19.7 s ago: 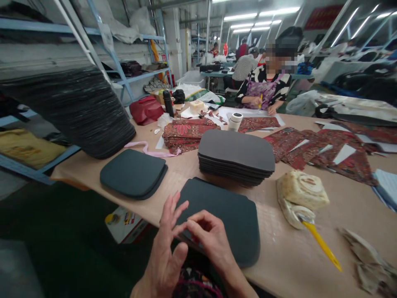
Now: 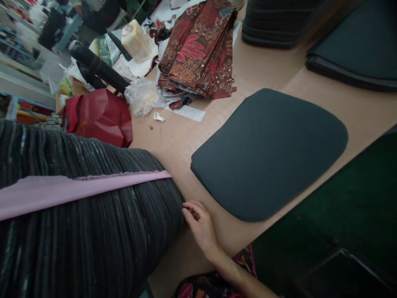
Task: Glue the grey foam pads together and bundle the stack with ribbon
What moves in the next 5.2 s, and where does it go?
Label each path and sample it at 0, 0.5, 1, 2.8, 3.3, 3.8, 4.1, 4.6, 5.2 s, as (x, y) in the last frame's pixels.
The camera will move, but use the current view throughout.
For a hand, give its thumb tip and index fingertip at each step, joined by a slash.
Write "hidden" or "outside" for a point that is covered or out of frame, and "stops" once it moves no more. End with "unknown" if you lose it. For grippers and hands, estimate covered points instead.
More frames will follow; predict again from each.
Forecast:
tall stack of grey foam pads: (81, 211) outside outside outside stops
right hand: (185, 209)/(181, 206) (180, 216)/(180, 213) unknown

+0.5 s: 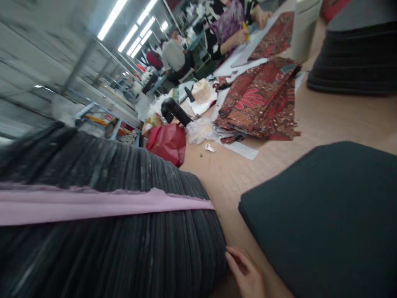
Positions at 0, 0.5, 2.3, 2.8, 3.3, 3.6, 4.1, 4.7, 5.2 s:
pink fabric ribbon: hidden (3, 217) hidden outside outside hidden hidden hidden hidden
tall stack of grey foam pads: (105, 215) (75, 247) (71, 247) stops
right hand: (226, 255)/(224, 251) (135, 224)/(128, 197) unknown

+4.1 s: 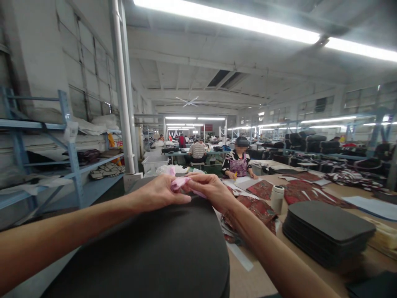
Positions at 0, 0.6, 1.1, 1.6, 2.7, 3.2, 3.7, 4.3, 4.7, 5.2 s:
pink fabric ribbon: (179, 182) (182, 180) (187, 183) (194, 188) (198, 194) (191, 201) (207, 196) (201, 195) (192, 193) (196, 194)
left hand: (190, 203)/(180, 202) (211, 198)/(207, 185) (203, 187)/(195, 203) (197, 184)/(191, 200) (192, 190)/(184, 198) (188, 193)/(178, 201) (203, 183)/(192, 197) (190, 177)/(187, 193) (189, 177)/(186, 192) (188, 173)/(196, 173)
right hand: (187, 182)/(183, 186) (192, 190)/(185, 193) (191, 176)/(189, 180) (202, 186)/(201, 188) (206, 196)/(209, 196) (213, 203)/(212, 203) (208, 186)/(210, 191) (209, 176)/(201, 168) (202, 172)/(195, 171) (205, 172)/(201, 175)

